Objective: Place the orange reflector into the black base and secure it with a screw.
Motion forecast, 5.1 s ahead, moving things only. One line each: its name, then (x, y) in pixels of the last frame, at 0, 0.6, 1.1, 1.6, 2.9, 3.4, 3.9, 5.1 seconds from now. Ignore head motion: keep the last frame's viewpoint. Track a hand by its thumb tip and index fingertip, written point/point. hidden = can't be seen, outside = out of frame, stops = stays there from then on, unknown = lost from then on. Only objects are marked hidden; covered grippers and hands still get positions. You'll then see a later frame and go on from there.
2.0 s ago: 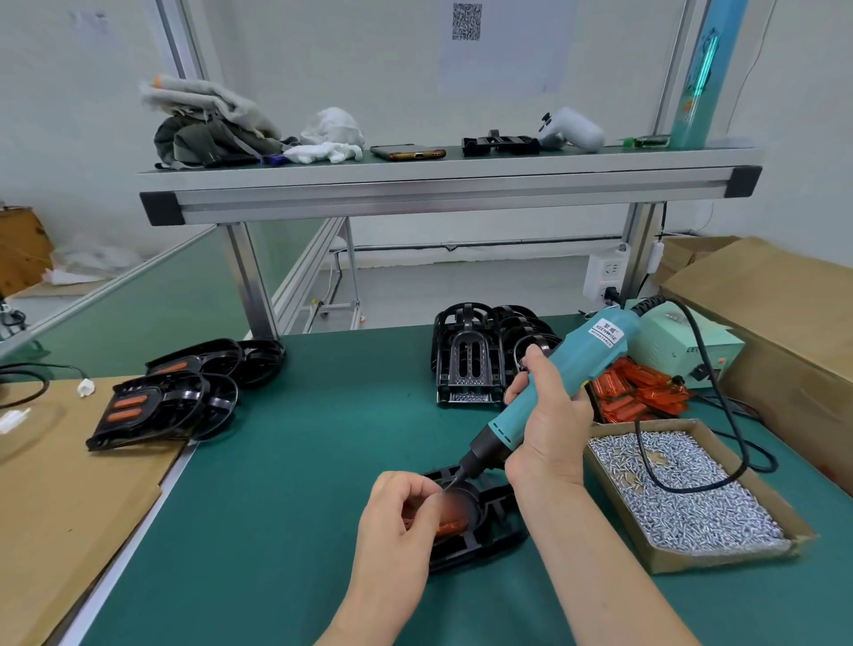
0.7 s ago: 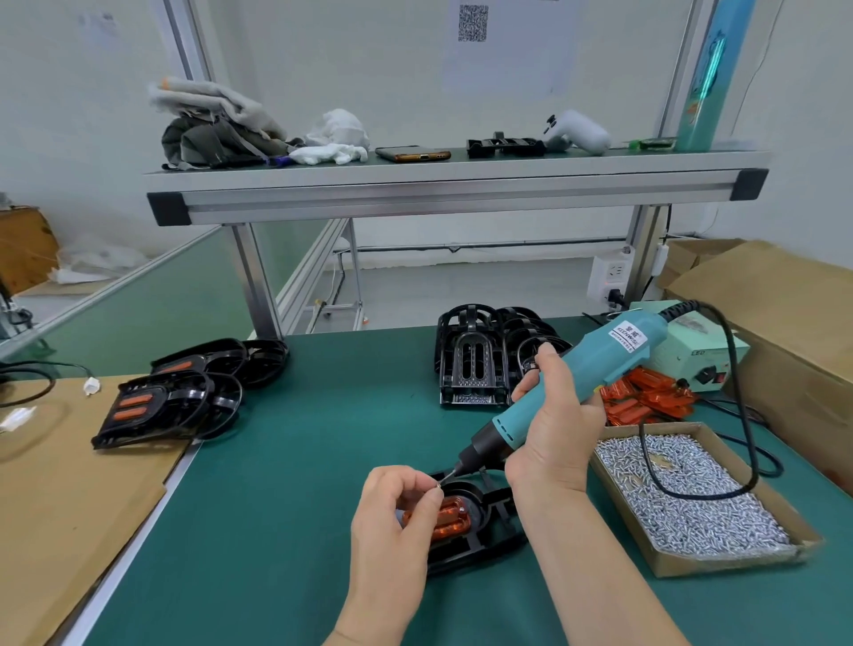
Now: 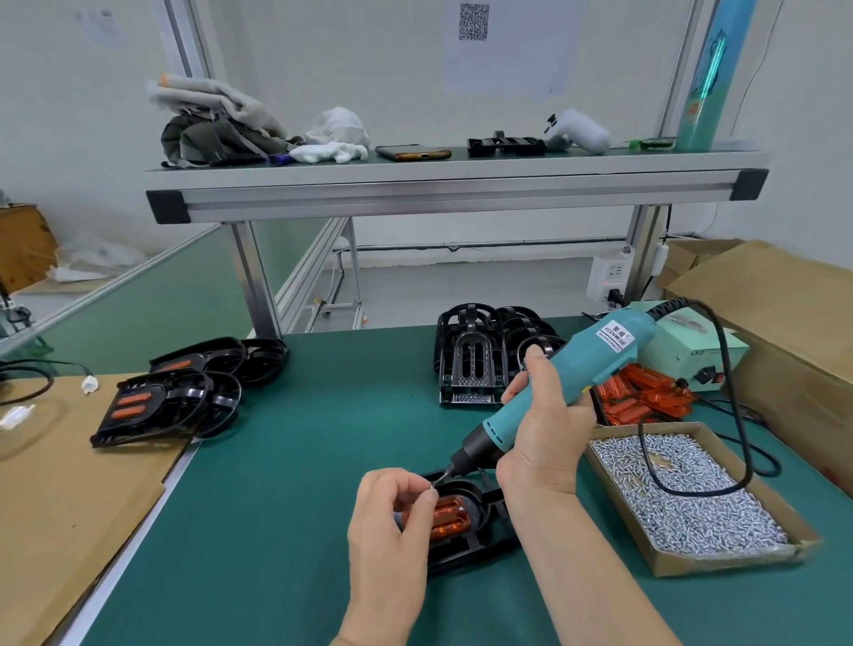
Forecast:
teal electric screwdriver: (552, 384) (556, 380) (562, 382) (558, 382) (520, 383) (453, 391) (449, 393) (625, 440)
black pedal base with orange reflector: (461, 523) (461, 523) (461, 523) (461, 523) (451, 513) (448, 515) (447, 515) (452, 500)
left hand: (426, 495)/(433, 495) (431, 488)/(437, 481) (432, 492)/(438, 485) (435, 496)/(439, 489) (452, 556)/(392, 453) (448, 574)/(372, 445) (448, 569)/(367, 445) (440, 559)/(378, 444)
right hand: (530, 346)/(540, 363) (531, 342)/(540, 362) (539, 343)/(548, 362) (535, 348)/(543, 364) (487, 360)/(495, 382) (416, 381)/(425, 400) (412, 385)/(422, 403) (615, 402)/(626, 421)

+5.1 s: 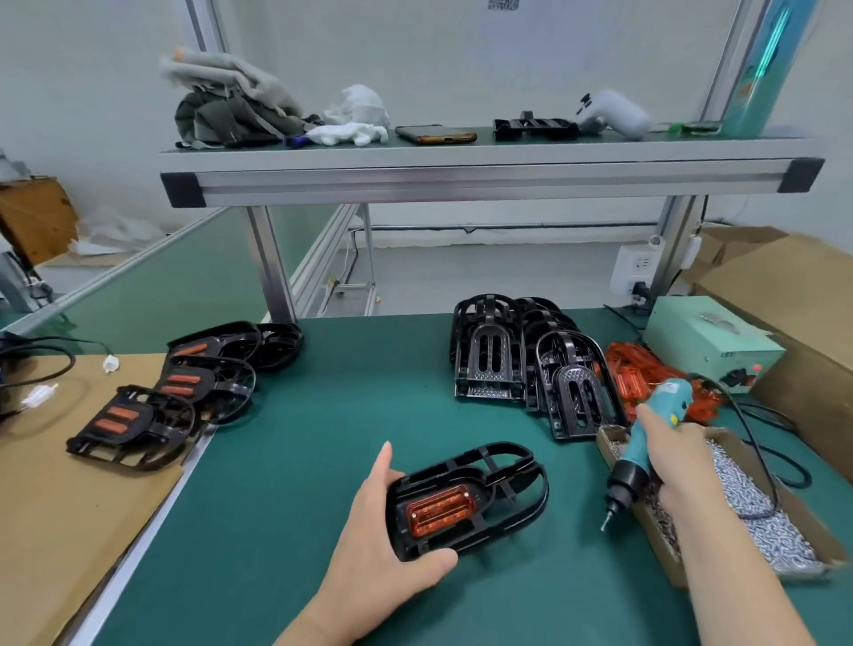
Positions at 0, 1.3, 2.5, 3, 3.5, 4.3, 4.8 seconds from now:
black pedal base with orange reflector: (467, 501) (391, 440) (147, 406) (158, 396) (141, 406) (148, 403) (148, 403)
left hand: (453, 560)/(392, 440) (315, 431)/(350, 439) (112, 420)/(146, 445) (131, 413)/(175, 438) (140, 424)/(181, 443) (386, 447)/(383, 485) (388, 448)/(386, 483)
right hand: (637, 403)/(647, 422) (456, 437)/(460, 459) (406, 458)/(388, 470) (407, 457)/(388, 468) (410, 458)/(390, 468) (422, 451)/(407, 445) (523, 366)/(547, 347)

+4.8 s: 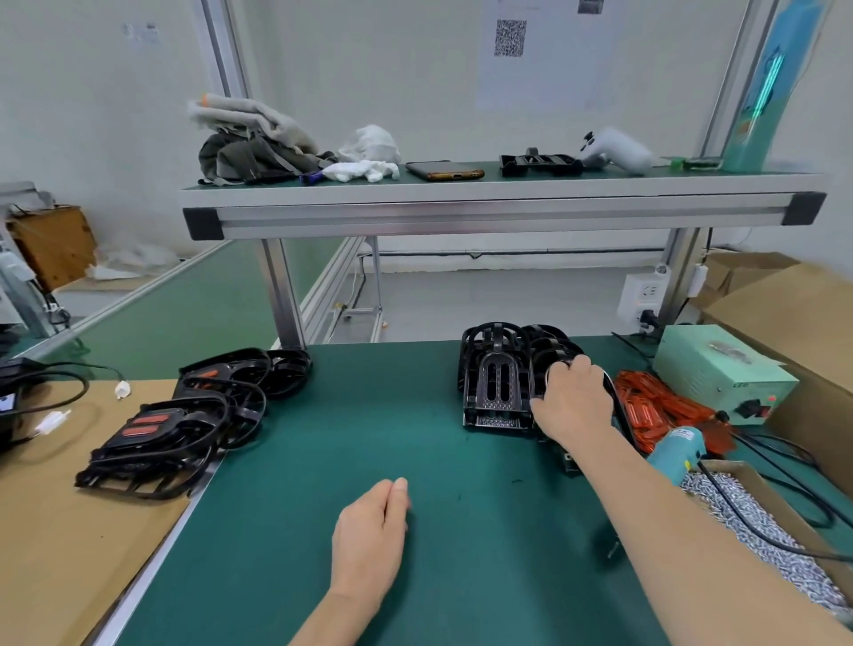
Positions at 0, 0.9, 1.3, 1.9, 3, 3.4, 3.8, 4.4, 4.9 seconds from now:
black pedal base: (586, 424) (471, 426) (450, 472) (469, 503) (491, 526) (495, 553) (492, 571) stops
orange reflector: hidden hidden hidden hidden (549, 395) (505, 442) (464, 503) (431, 524) (449, 490)
left hand: (397, 479)/(394, 516) (409, 489)/(391, 455) (448, 517)/(402, 453) (450, 544)/(423, 452) (440, 564)/(442, 453) (435, 583)/(444, 471) (429, 517)/(428, 488) (416, 509)/(438, 524) (403, 501)/(421, 504)
right hand: (532, 396)/(556, 376) (481, 404)/(485, 419) (481, 463)/(475, 467) (604, 396)/(613, 375) (542, 416)/(555, 379) (499, 467)/(506, 425) (468, 526)/(466, 479) (421, 527)/(436, 487) (474, 473)/(479, 477)

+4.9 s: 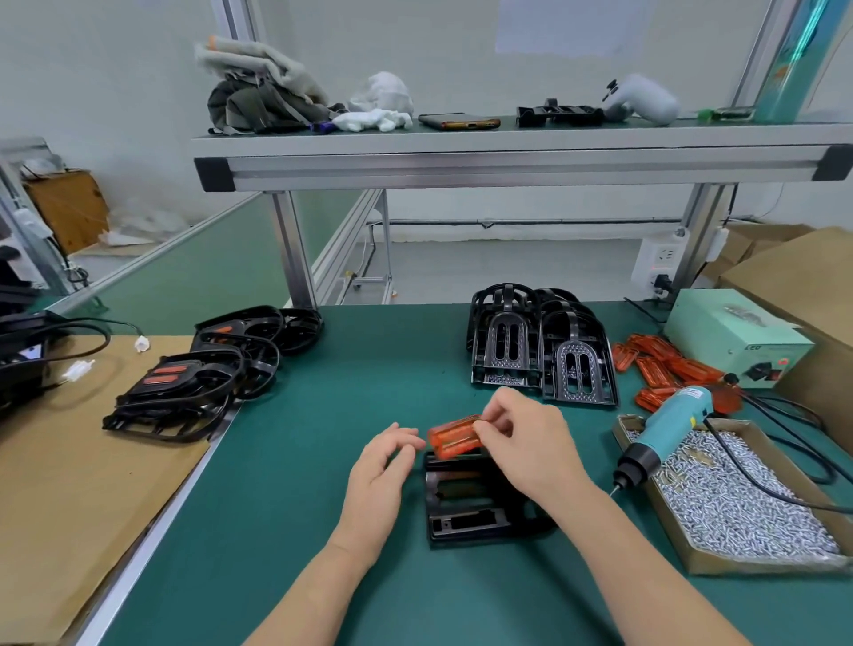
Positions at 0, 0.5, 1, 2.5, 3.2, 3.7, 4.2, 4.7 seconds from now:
teal electric screwdriver: (662, 433) (662, 433) (662, 433) (662, 433) (662, 433) (662, 433) (663, 430) (632, 406)
orange reflector: (457, 437) (463, 477) (468, 493) (469, 493) (487, 493) stops
left hand: (412, 449)/(429, 451) (428, 475)/(440, 468) (440, 490)/(441, 491) (435, 477)/(447, 472) (488, 461)/(504, 442) (468, 477)/(476, 454) (460, 453)/(465, 451) (476, 464)/(470, 459)
right hand: (481, 423)/(486, 427) (483, 454)/(494, 459) (480, 467)/(483, 465) (688, 475)/(679, 479) (496, 446)/(489, 448) (623, 405)/(637, 400) (642, 405)/(694, 417) (608, 357)/(602, 371)

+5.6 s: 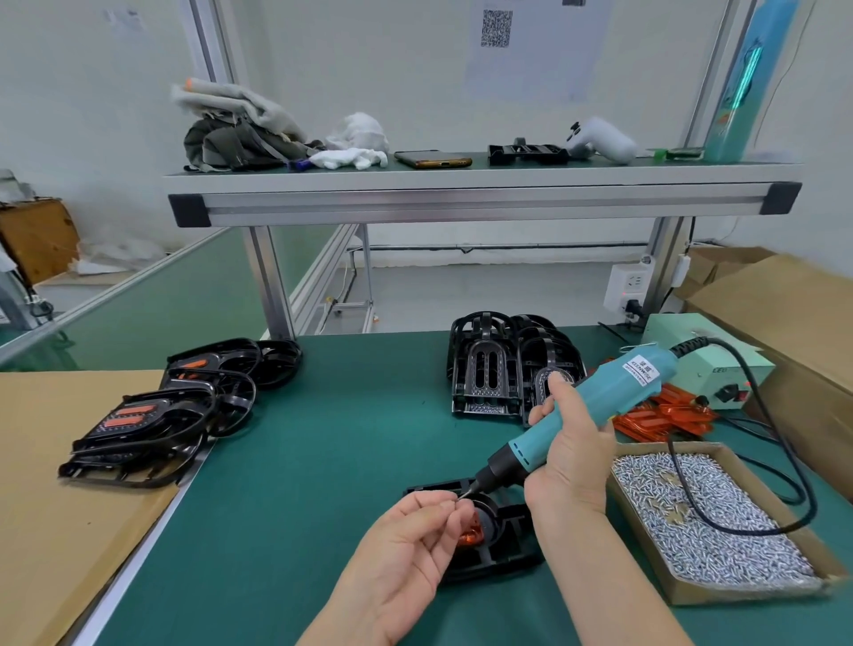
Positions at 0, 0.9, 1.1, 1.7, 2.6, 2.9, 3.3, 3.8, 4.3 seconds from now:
teal electric screwdriver: (576, 413) (575, 414) (566, 410) (562, 413) (585, 384) (563, 398) (544, 407) (526, 406) (518, 406)
small silver screw: (460, 498) (460, 490) (460, 492) (449, 491) (488, 489) (485, 507) hidden hidden hidden
left hand: (459, 521)/(460, 510) (458, 502)/(454, 496) (456, 506)/(452, 499) (448, 501)/(439, 495) (440, 487)/(402, 482) (453, 507)/(408, 490) stops
right hand: (547, 374)/(568, 383) (547, 374)/(564, 383) (536, 374)/(554, 385) (532, 375)/(547, 384) (545, 356)/(561, 368) (521, 371)/(532, 385) (504, 385)/(513, 403) (481, 391)/(493, 407) (477, 394)/(490, 416)

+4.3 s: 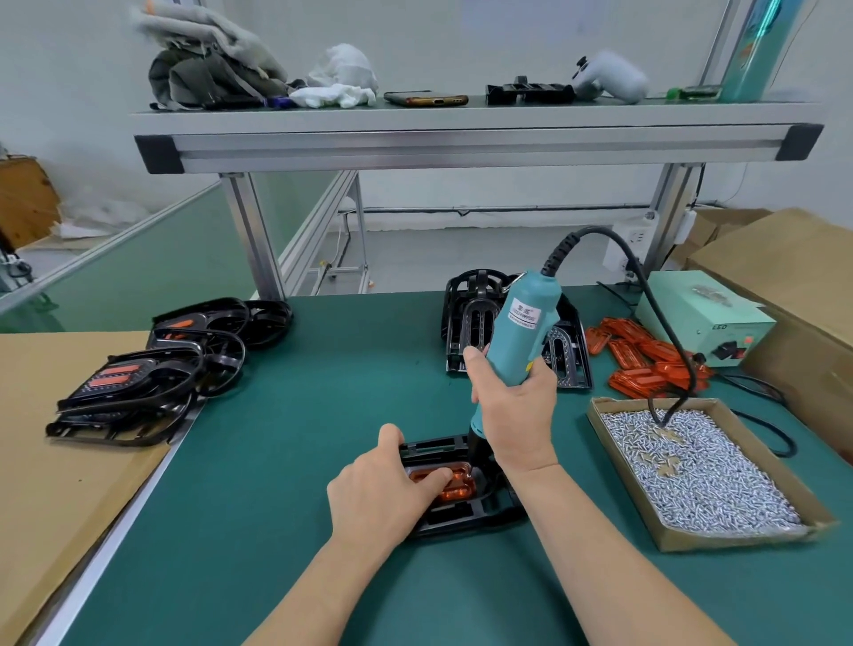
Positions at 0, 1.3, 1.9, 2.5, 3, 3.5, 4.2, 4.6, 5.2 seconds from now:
teal electric screwdriver: (513, 360) (539, 390) (534, 383) (529, 379) (524, 387) (526, 381) (473, 365) (465, 366) (448, 364)
left hand: (446, 459)/(399, 448) (384, 454)/(387, 448) (413, 479)/(417, 469) (411, 474)/(412, 463) (403, 476)/(418, 446) (424, 491)/(398, 416) (449, 532)/(385, 409) stops
right hand: (471, 348)/(485, 371) (515, 349)/(526, 364) (513, 342)/(522, 360) (509, 338)/(519, 353) (505, 346)/(511, 361) (506, 343)/(517, 355) (432, 343)/(443, 361) (423, 347)/(433, 365) (403, 351)/(414, 369)

